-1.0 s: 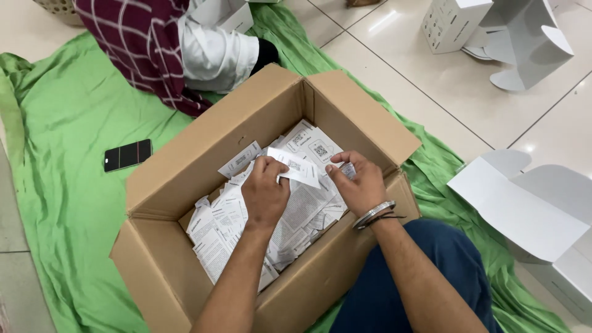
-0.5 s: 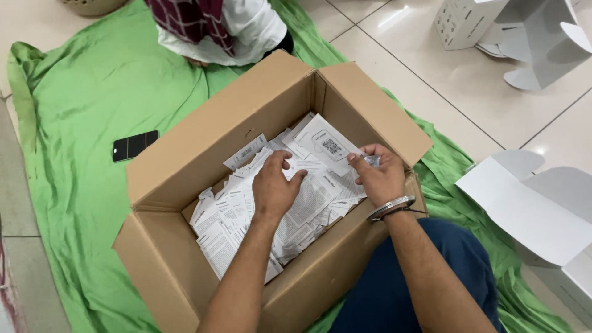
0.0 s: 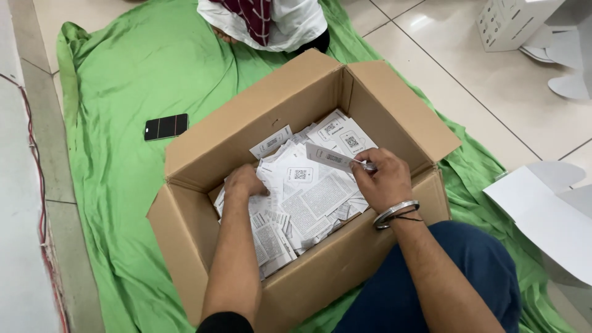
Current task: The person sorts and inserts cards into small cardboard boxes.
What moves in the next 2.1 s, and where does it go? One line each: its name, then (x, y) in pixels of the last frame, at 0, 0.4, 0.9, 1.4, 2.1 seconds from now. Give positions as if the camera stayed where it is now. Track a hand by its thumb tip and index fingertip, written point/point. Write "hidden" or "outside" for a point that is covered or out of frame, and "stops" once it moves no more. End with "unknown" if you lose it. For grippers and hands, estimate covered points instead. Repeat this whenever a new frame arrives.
white QR code card: (331, 157) (335, 143) (339, 139) (329, 149) (328, 114)
white folded leaflet with round logo: hidden (278, 140) (286, 180) (285, 167) hidden
white QR code card: hidden hidden hidden (294, 198) (339, 128)
small crumpled plastic wrapper: (369, 166) (377, 160) (381, 158) (373, 162) (373, 153)
left hand: (266, 196)/(259, 180) (263, 142)/(266, 142) (257, 182)/(267, 166) (277, 182)/(272, 183) (316, 142)/(328, 146)
right hand: (354, 165)/(358, 161) (357, 154)/(363, 154) (361, 150)/(364, 151) (353, 157)/(357, 158) (354, 146)/(354, 153)

